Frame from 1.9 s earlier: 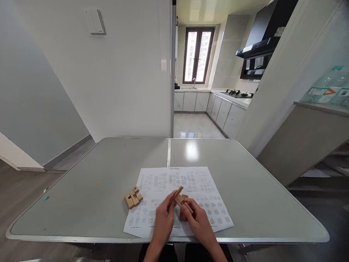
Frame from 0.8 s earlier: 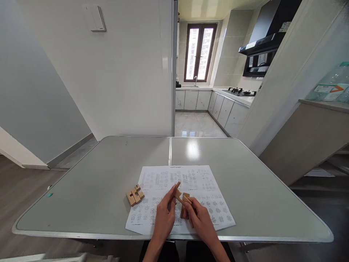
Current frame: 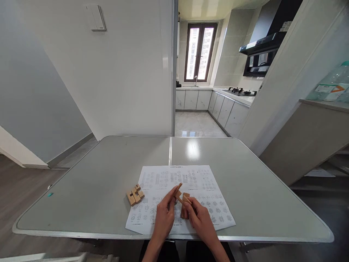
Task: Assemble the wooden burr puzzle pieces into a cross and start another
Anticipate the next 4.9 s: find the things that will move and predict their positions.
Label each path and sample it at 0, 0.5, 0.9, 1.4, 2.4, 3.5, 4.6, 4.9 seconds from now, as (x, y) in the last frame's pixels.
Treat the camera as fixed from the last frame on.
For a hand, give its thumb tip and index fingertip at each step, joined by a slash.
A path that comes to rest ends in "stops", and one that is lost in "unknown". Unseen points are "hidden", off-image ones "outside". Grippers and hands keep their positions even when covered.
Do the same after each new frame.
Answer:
dark slotted wooden piece: (185, 209) (185, 209) (185, 209) (185, 209) (185, 209) (188, 205) (195, 192) (190, 190)
left hand: (175, 198)/(178, 186) (176, 199)/(179, 186) (177, 200)/(179, 186) (178, 200)/(182, 188) (179, 200)/(183, 187) (172, 196)/(172, 184) (176, 197)/(179, 193) (175, 200)/(179, 195)
right hand: (186, 203)/(184, 210) (187, 202)/(183, 208) (186, 203)/(183, 208) (186, 203)/(183, 209) (186, 203)/(182, 207) (187, 205)/(186, 196) (203, 196)/(201, 187) (201, 196)/(196, 192)

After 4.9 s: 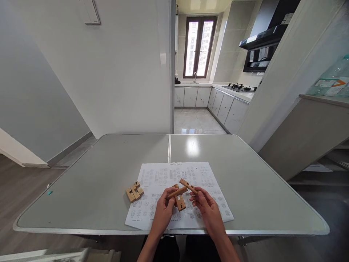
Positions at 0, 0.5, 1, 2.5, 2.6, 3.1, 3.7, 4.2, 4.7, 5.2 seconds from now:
dark wooden cross puzzle assembly: (178, 196) (176, 199) (175, 203) (176, 205) (175, 205) (176, 202) (186, 191) stops
dark slotted wooden piece: (189, 186) (187, 192) (187, 196) (180, 204) (179, 204) (179, 201) (189, 190) (188, 192) (187, 191) (186, 189)
left hand: (174, 197)/(178, 192) (174, 200)/(176, 194) (173, 198)/(174, 199) (174, 197)/(174, 200) (174, 195)/(175, 195) (172, 195)/(177, 190) (179, 195)/(177, 188) (179, 197)/(184, 193) (180, 198)/(184, 196) (180, 198)/(185, 198)
right hand: (200, 193)/(195, 188) (196, 197)/(190, 192) (195, 200)/(188, 196) (188, 205)/(183, 203) (187, 205)/(183, 205) (189, 203)/(184, 204) (197, 196)/(192, 193) (195, 197)/(190, 195) stops

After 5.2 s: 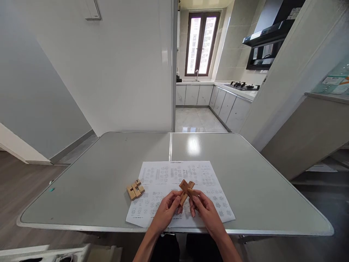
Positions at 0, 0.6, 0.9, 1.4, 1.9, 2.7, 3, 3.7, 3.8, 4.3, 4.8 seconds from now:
dark wooden cross puzzle assembly: (187, 191) (187, 190) (187, 189) (187, 190) (192, 184) (214, 168) stops
dark slotted wooden piece: (187, 188) (185, 186) (185, 185) (184, 187) (190, 181) (213, 165) stops
right hand: (194, 195)/(188, 193) (193, 194)/(187, 191) (193, 195)/(186, 192) (192, 197)/(185, 196) (197, 190)/(192, 193) (216, 172)/(215, 176) (209, 186)/(211, 184) (203, 192)/(202, 194) stops

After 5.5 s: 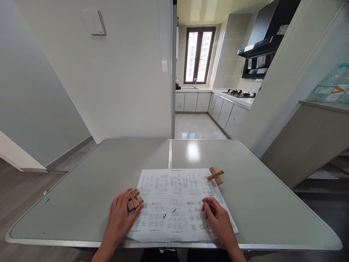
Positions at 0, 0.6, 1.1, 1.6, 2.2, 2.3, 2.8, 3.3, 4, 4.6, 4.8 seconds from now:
light notched wooden block: (130, 204) (133, 204) (180, 221) (184, 221) (184, 219) (183, 218) (183, 218) (182, 218) (180, 214) (174, 204) (171, 201)
light notched wooden block: (135, 200) (138, 200) (185, 220) (189, 219) (188, 217) (188, 217) (188, 215) stops
light notched wooden block: (139, 197) (142, 197) (189, 218) (194, 218) (193, 215) (192, 214) (192, 213) (192, 213) (191, 213) (195, 206) (196, 205)
left hand: (140, 204)/(134, 192) (144, 203)/(139, 188) (189, 234)/(190, 205) (194, 232)/(193, 205) (194, 230)/(192, 204) (193, 228)/(191, 204) (192, 227)/(190, 202) (192, 226)/(190, 201) (186, 227)/(182, 205) (177, 211)/(171, 191) (169, 202)/(170, 191)
right hand: (204, 202)/(202, 204) (204, 202)/(202, 204) (203, 202)/(202, 204) (204, 202)/(202, 203) (204, 202)/(202, 204) (204, 201)/(202, 203) (204, 201)/(202, 204) (204, 202)/(202, 204) (194, 223)/(193, 214) (194, 216)/(196, 212) (195, 213)/(197, 209)

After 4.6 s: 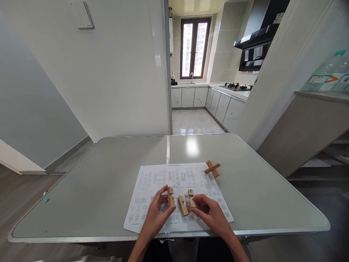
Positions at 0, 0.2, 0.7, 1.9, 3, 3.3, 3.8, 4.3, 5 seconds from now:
light notched wooden block: (171, 198) (168, 195) (157, 200) (170, 197) (178, 197) (179, 197) (179, 198) (179, 203) (179, 205)
light notched wooden block: (191, 199) (193, 198) (194, 199) (186, 195) (179, 201) stops
left hand: (174, 205)/(168, 186) (166, 196)/(167, 186) (151, 190)/(161, 205) (170, 198)/(175, 191) (180, 209)/(183, 208) (180, 209)/(183, 213) (181, 208)/(185, 214) (182, 211)/(185, 221) (183, 216)/(184, 217)
right hand: (191, 208)/(193, 204) (192, 205)/(194, 201) (194, 203)/(197, 203) (193, 195)/(185, 192) (184, 204)/(181, 202) (185, 205)/(181, 203) (184, 206)/(182, 204) (184, 205)/(184, 204) (184, 203)/(181, 199)

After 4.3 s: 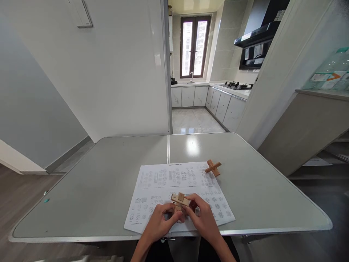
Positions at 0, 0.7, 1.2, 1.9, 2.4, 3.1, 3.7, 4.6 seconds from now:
light notched wooden block: (179, 203) (179, 204) (179, 206) (172, 200) (171, 199) (175, 203) (177, 206) (179, 208)
light notched wooden block: (185, 207) (185, 207) (183, 204) (182, 200) (185, 200) (181, 204) (182, 203) (180, 207)
light notched wooden block: (181, 200) (180, 199) (180, 201) (171, 197) (170, 197) (173, 199) (173, 201) (174, 205)
left hand: (183, 210)/(186, 221) (184, 216)/(185, 216) (183, 216)/(181, 206) (177, 207)/(172, 192) (177, 206)/(171, 192) (181, 212)/(176, 193) (182, 216)/(177, 195) (184, 222)/(180, 197)
right hand: (185, 204)/(185, 204) (185, 203)/(182, 199) (185, 203)/(182, 199) (184, 206)/(184, 196) (187, 202)/(183, 196) (184, 206)/(181, 202) (184, 206)/(181, 202) (185, 203)/(183, 209)

